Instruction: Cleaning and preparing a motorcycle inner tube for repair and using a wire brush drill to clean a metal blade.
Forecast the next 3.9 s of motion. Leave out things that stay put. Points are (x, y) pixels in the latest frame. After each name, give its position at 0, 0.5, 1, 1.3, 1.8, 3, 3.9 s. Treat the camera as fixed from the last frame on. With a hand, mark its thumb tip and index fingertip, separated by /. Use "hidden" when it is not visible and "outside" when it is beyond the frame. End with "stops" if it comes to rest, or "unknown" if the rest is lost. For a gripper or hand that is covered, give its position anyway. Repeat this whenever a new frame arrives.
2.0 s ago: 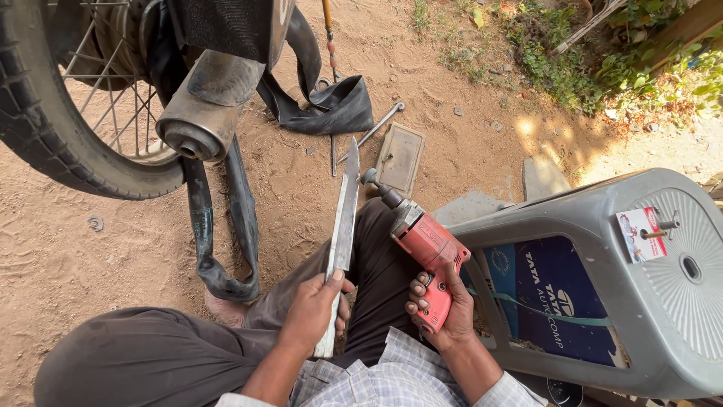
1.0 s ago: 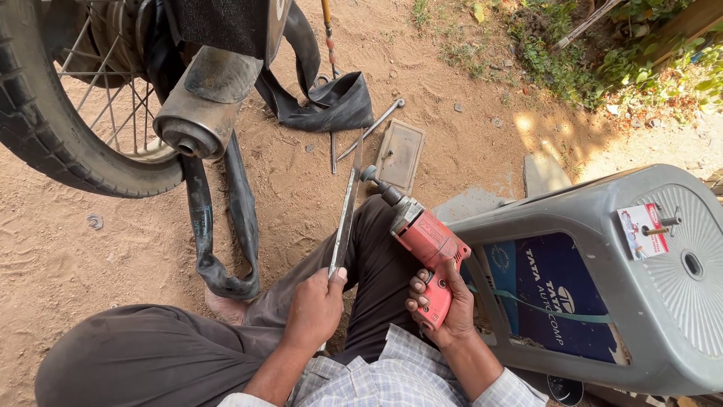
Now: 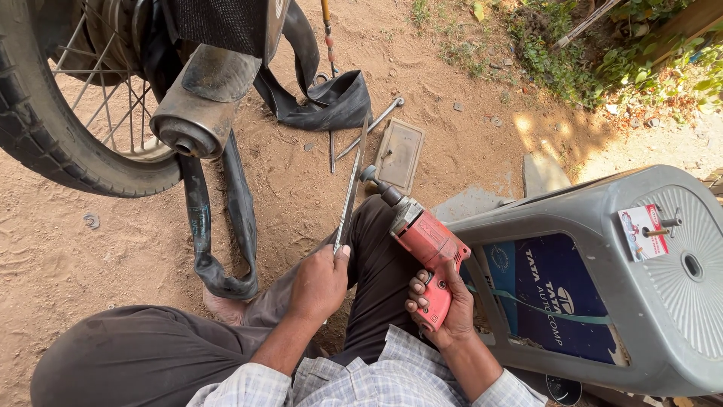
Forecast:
long metal knife: (347, 210) (348, 205) (350, 202) (350, 199) (334, 227) (328, 264) (328, 262)
red electric drill: (427, 239) (426, 238) (426, 238) (427, 237) (451, 234) (457, 276) (454, 278)
left hand: (346, 247)/(339, 266) (347, 243)/(341, 261) (348, 240)/(342, 257) (348, 235)/(344, 249) (320, 242)/(329, 265) (313, 273)/(317, 298) (313, 271)/(317, 298)
right hand: (456, 261)/(427, 278) (455, 260)/(427, 277) (455, 260)/(427, 277) (457, 261)/(428, 277) (489, 259)/(453, 276) (491, 297)/(461, 315) (488, 299)/(460, 320)

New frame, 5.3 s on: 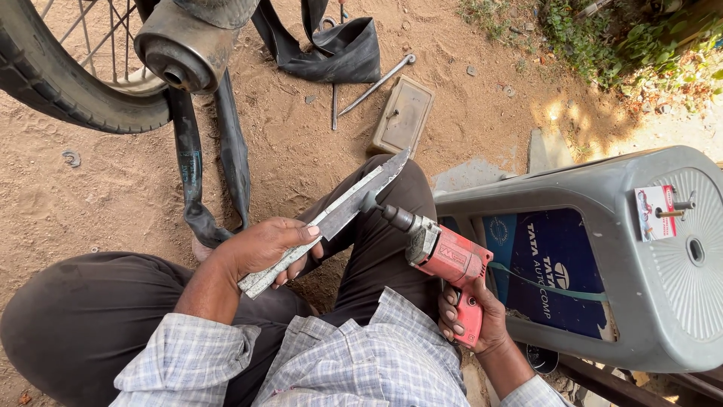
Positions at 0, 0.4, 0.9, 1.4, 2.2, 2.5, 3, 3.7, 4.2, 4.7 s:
red electric drill: (448, 256) (446, 258) (443, 260) (449, 257) (454, 254) (456, 253) (459, 250) (465, 245) (466, 241) (468, 239)
right hand: (483, 278)/(455, 299) (482, 279)/(454, 301) (480, 282)/(453, 304) (483, 280)/(455, 301) (486, 277)/(457, 297) (487, 276)/(457, 295) (488, 273)/(459, 291) (495, 267)/(464, 283) stops

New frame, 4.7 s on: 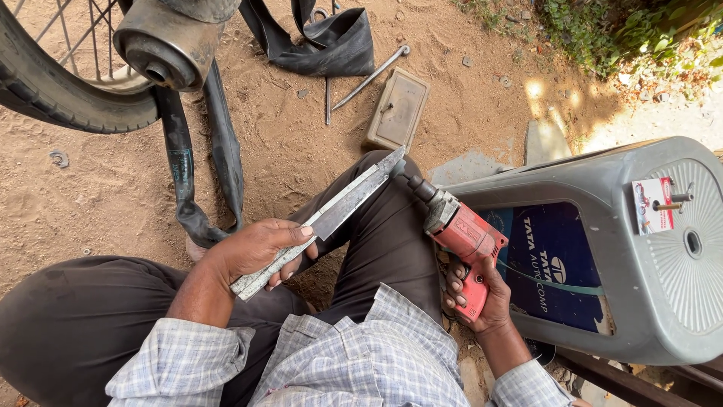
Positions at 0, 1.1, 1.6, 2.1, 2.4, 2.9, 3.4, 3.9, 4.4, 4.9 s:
red electric drill: (465, 233) (451, 249) (447, 254) (442, 257) (446, 255) (453, 250) (458, 244) (462, 238) (466, 233) (458, 241)
right hand: (494, 257)/(463, 272) (483, 272)/(454, 291) (480, 277)/(452, 296) (477, 279)/(450, 301) (479, 277)/(452, 298) (484, 272)/(455, 292) (488, 266)/(458, 284) (491, 261)/(462, 278) (493, 254)/(464, 269) (488, 262)/(458, 279)

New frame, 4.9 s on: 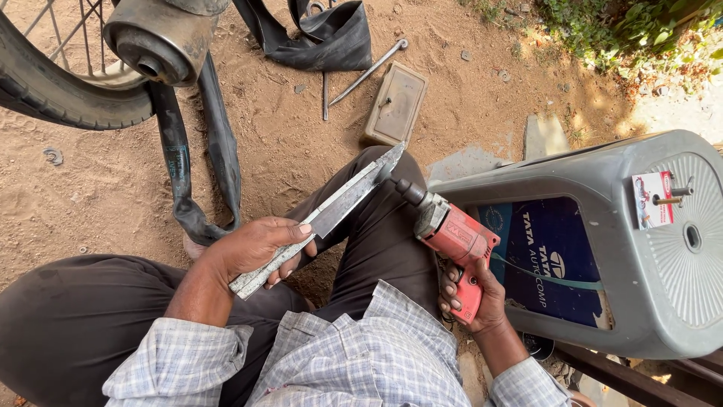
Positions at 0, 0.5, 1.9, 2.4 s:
red electric drill: (456, 237) (443, 249) (457, 225) (454, 229)
left hand: (308, 226)/(310, 255) (308, 225)/(310, 253) (328, 268)/(304, 249) (329, 268)/(307, 243)
right hand: (486, 258)/(457, 276) (477, 273)/(448, 293) (485, 251)/(453, 263) (483, 255)/(451, 269)

